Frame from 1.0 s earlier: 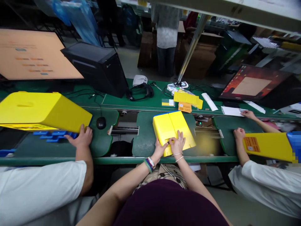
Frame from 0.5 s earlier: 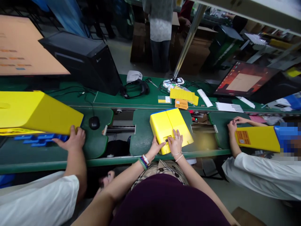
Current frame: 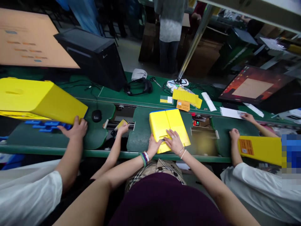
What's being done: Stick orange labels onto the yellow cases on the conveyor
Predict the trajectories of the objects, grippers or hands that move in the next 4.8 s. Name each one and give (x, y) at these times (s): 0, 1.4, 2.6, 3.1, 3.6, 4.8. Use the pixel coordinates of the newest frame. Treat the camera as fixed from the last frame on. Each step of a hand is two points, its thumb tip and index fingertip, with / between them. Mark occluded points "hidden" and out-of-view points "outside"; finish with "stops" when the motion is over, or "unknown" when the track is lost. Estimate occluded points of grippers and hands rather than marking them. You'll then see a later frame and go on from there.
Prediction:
yellow case with blue base: (169, 129) (189, 128) (187, 126) (185, 130) (183, 126) (183, 126)
orange printed label: (183, 105) (183, 105) (183, 105) (184, 104) (185, 109) (186, 122)
left hand: (161, 140)/(156, 133) (184, 122)/(190, 121) (195, 129)/(198, 124) (188, 138)/(187, 129) (180, 123)/(182, 122) (204, 130)/(204, 132)
right hand: (165, 142)/(163, 139) (208, 117)/(199, 118) (186, 109)/(186, 107) (184, 103)/(183, 102) (200, 110)/(197, 111) (207, 131)/(204, 131)

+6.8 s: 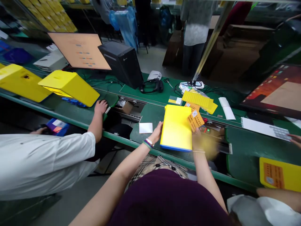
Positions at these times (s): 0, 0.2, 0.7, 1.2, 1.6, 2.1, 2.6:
yellow case with blue base: (177, 128) (169, 127) (167, 131) stops
orange printed label: (196, 120) (187, 120) (173, 119) (169, 116) stops
left hand: (162, 120)/(167, 121) (157, 120)/(165, 124) (158, 116)/(158, 115) (161, 111)/(159, 115) stops
right hand: (197, 126)/(193, 123) (189, 128)/(187, 124) (181, 124)/(182, 125) (177, 118)/(179, 120) stops

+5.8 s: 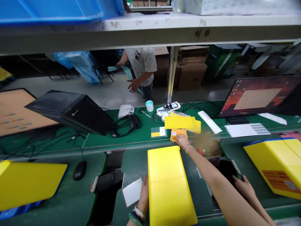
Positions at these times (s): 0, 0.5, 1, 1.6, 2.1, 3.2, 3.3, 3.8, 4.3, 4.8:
orange printed label: (179, 134) (177, 135) (160, 180) (155, 188) (177, 169) (166, 167) (167, 165) stops
white backing paper: hidden hidden hidden (159, 176) (133, 196) (132, 192) stops
right hand: (176, 142)/(176, 139) (175, 136)/(177, 135) (170, 185)/(166, 184) (169, 187)/(170, 185) (187, 179)/(188, 175) (181, 171)/(181, 172) (180, 168)/(181, 170) (181, 165)/(180, 166) stops

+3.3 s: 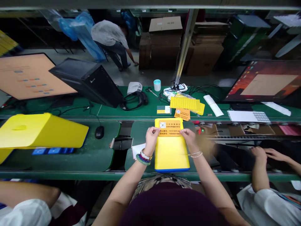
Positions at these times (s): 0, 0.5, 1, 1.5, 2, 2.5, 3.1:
orange printed label: (169, 128) (169, 128) (169, 128) (169, 128) (170, 129) (163, 150) hidden
white backing paper: (138, 153) (138, 153) (138, 153) (138, 153) (138, 153) (138, 153) (140, 146)
white backing paper: (139, 150) (139, 150) (139, 150) (139, 150) (139, 150) (139, 150) (126, 139)
left hand: (159, 129)/(159, 132) (159, 129)/(160, 132) (159, 129)/(159, 132) (161, 131)/(159, 130) (172, 131)/(167, 122) (148, 142)/(160, 139) (141, 145)/(138, 140)
right hand: (180, 131)/(181, 133) (181, 131)/(180, 132) (181, 131)/(180, 132) (180, 132)/(182, 133) (183, 131)/(181, 133) (173, 124)/(172, 125) (167, 167)/(163, 160)

